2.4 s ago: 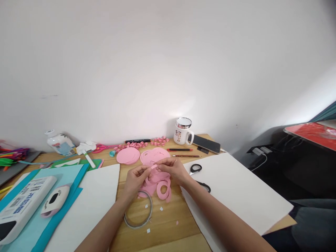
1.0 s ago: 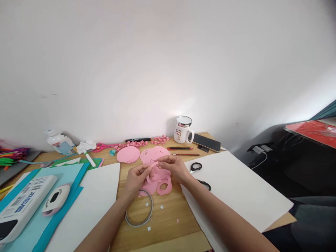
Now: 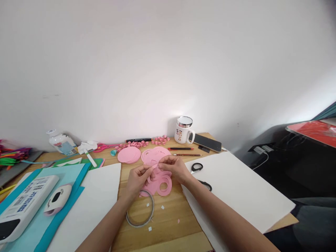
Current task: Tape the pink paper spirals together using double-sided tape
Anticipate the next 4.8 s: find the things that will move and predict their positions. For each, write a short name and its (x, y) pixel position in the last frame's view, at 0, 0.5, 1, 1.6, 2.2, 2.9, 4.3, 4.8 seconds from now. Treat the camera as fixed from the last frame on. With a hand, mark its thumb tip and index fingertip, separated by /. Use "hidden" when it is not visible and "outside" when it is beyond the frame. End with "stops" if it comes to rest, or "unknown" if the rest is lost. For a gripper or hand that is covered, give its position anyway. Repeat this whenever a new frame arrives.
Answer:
left hand: (155, 168)/(155, 173) (154, 167)/(153, 175) (149, 163)/(154, 171) (155, 169)/(154, 173) (155, 169)/(155, 172) (155, 168)/(155, 172) (156, 169)/(157, 167) (158, 174)/(158, 165)

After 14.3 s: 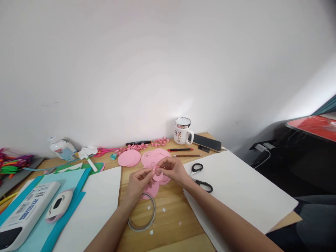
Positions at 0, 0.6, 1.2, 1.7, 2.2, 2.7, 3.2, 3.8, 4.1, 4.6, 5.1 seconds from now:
right hand: (157, 173)/(158, 168) (153, 183)/(157, 172) (156, 171)/(157, 165) (157, 170)/(159, 164) (155, 174)/(157, 169) (155, 174)/(155, 172) (156, 172)/(155, 172) (160, 173)/(156, 174) (158, 170)/(156, 171) (157, 172)/(154, 172) (157, 173)/(153, 172)

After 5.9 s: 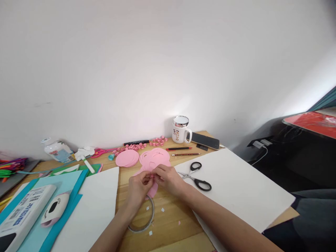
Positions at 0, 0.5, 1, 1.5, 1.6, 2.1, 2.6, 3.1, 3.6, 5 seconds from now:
pink paper spiral: (152, 176) (152, 172) (151, 172) (151, 171) (152, 171) (151, 172) (152, 171) (139, 166) (143, 168) (147, 170)
roll of double-sided tape: (140, 213) (140, 213) (140, 213) (140, 213) (140, 213) (140, 213) (140, 213) (141, 213) (138, 202) (145, 201)
left hand: (157, 179)/(157, 175) (155, 175)/(154, 170) (153, 174)/(153, 172) (155, 173)/(155, 172) (155, 174)/(155, 173) (155, 173)/(154, 172) (155, 175)/(154, 167) (141, 166)/(140, 161) (146, 169)/(146, 163) (147, 171)/(149, 165)
right hand: (158, 176)/(151, 176) (156, 174)/(151, 173) (155, 176)/(150, 175) (154, 173)/(152, 171) (154, 173)/(151, 172) (155, 174)/(152, 173) (155, 174)/(152, 174) (151, 217)/(147, 212) (146, 198)/(141, 198) (157, 222)/(161, 222)

